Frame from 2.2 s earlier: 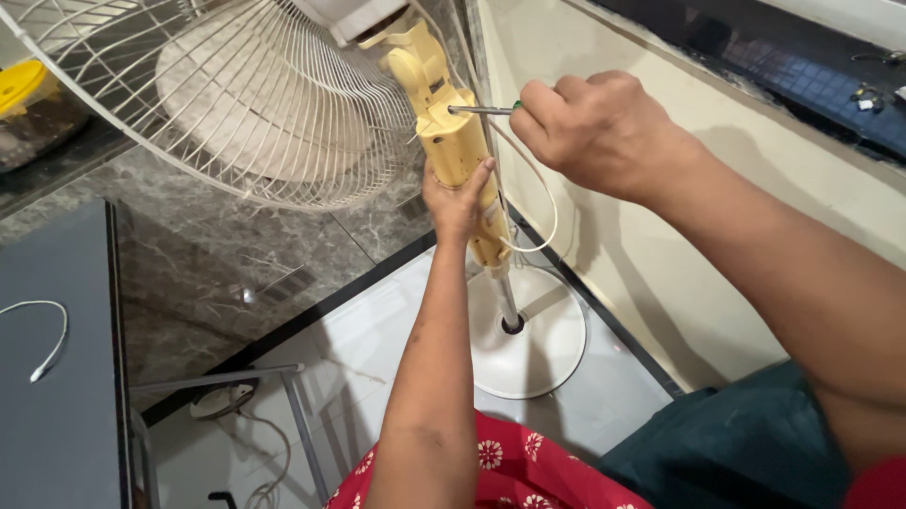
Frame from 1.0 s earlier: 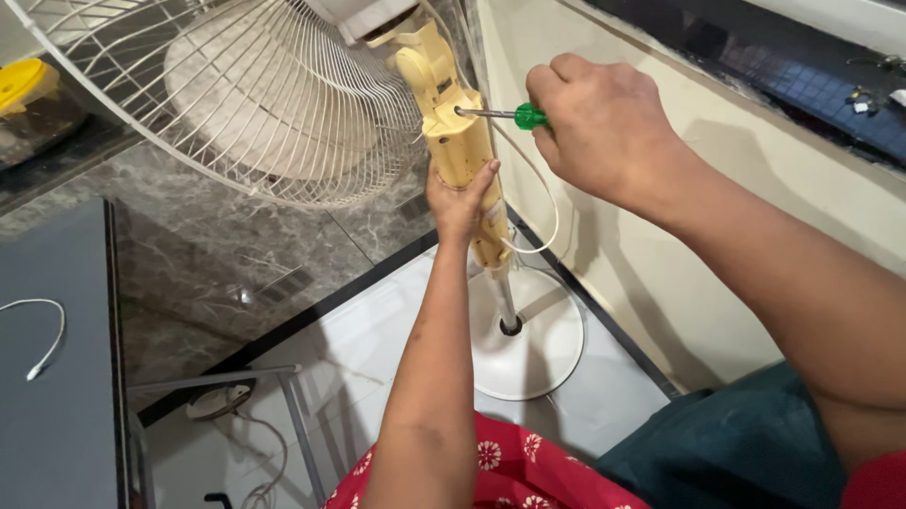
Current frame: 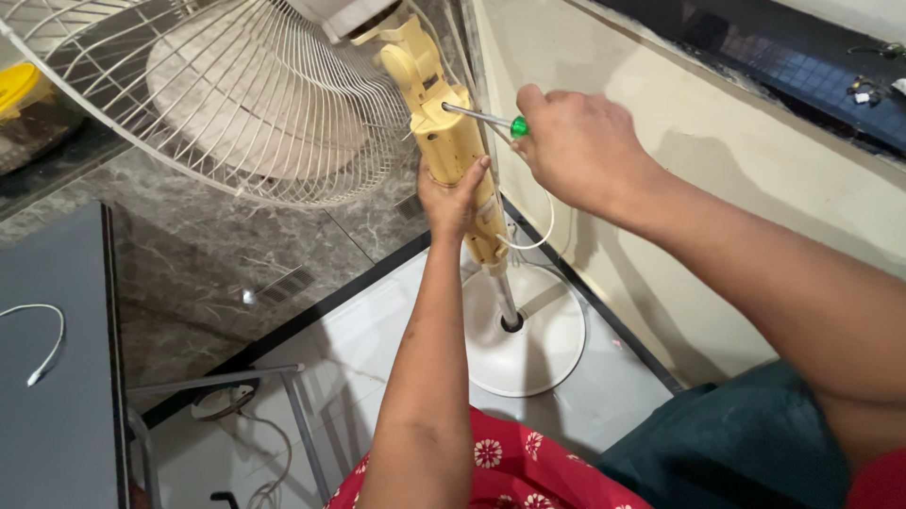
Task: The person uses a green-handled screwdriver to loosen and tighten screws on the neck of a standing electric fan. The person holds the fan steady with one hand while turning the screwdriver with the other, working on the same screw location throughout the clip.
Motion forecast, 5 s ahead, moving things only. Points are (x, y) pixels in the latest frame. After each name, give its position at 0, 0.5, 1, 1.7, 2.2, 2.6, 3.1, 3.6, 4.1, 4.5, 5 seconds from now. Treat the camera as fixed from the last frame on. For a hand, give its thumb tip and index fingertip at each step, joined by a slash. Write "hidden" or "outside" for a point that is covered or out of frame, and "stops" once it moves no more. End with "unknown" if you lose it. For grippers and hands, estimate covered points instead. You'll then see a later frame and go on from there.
green-handled screwdriver: (520, 127) (495, 106) (513, 118) (512, 107) (516, 123) (498, 120) (515, 130) (512, 123) (509, 107) (526, 120) (515, 111)
right hand: (515, 140)/(534, 115) (526, 105)/(520, 102) (534, 135)/(524, 89) (513, 119)/(532, 105) (505, 134)/(516, 109) (529, 122)/(525, 117) (508, 142)/(525, 131) (501, 132)/(527, 113) (538, 111)/(538, 101) (521, 128)/(545, 140) (532, 120)/(526, 97)

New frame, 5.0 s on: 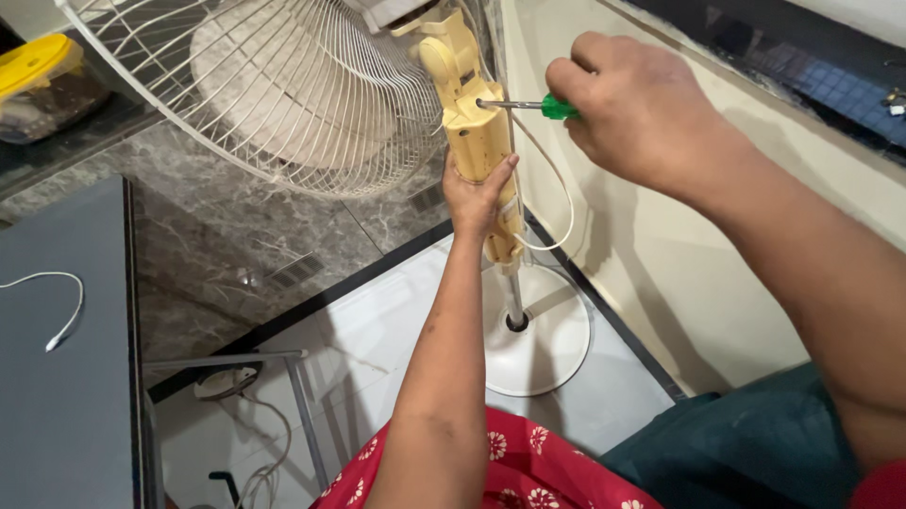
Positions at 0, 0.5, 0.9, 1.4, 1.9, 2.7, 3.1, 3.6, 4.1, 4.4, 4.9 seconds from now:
green-handled screwdriver: (555, 106) (541, 119) (556, 125) (559, 100) (547, 140) (554, 101) (562, 115) (559, 126) (552, 117) (548, 120) (553, 128)
right hand: (571, 116)/(568, 92) (575, 126)/(563, 105) (554, 143)/(578, 113) (586, 96)/(581, 85) (548, 155)/(570, 141) (555, 122)/(574, 99) (568, 145)/(579, 85) (559, 146)/(573, 132) (544, 124)/(575, 111) (558, 132)/(566, 103) (549, 132)/(568, 110)

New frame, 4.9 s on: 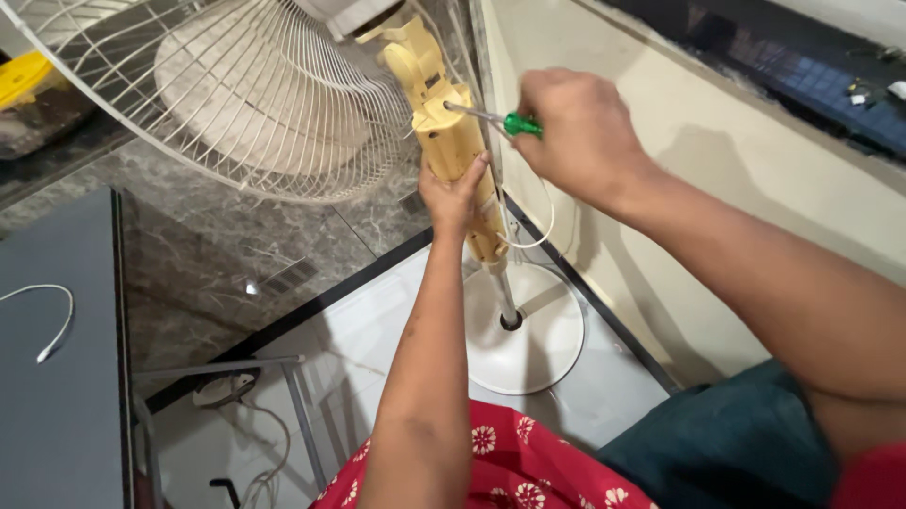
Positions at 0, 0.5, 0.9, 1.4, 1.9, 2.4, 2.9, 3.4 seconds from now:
green-handled screwdriver: (515, 124) (493, 110) (538, 127) (506, 119) (500, 121) (496, 85) (325, 69) (341, 40)
left hand: (485, 157)/(454, 140) (486, 158)/(454, 138) (483, 160)/(452, 139) (474, 162)/(439, 150) (517, 163)/(471, 115) (489, 105)/(499, 33) (351, 72)/(283, 47) (362, 45)/(319, 23)
right hand: (512, 128)/(529, 105) (540, 119)/(534, 112) (521, 125)/(542, 134) (511, 130)/(511, 126) (505, 121)/(504, 106) (531, 53)/(518, 35) (485, 127)/(497, 76) (438, 141)/(440, 87)

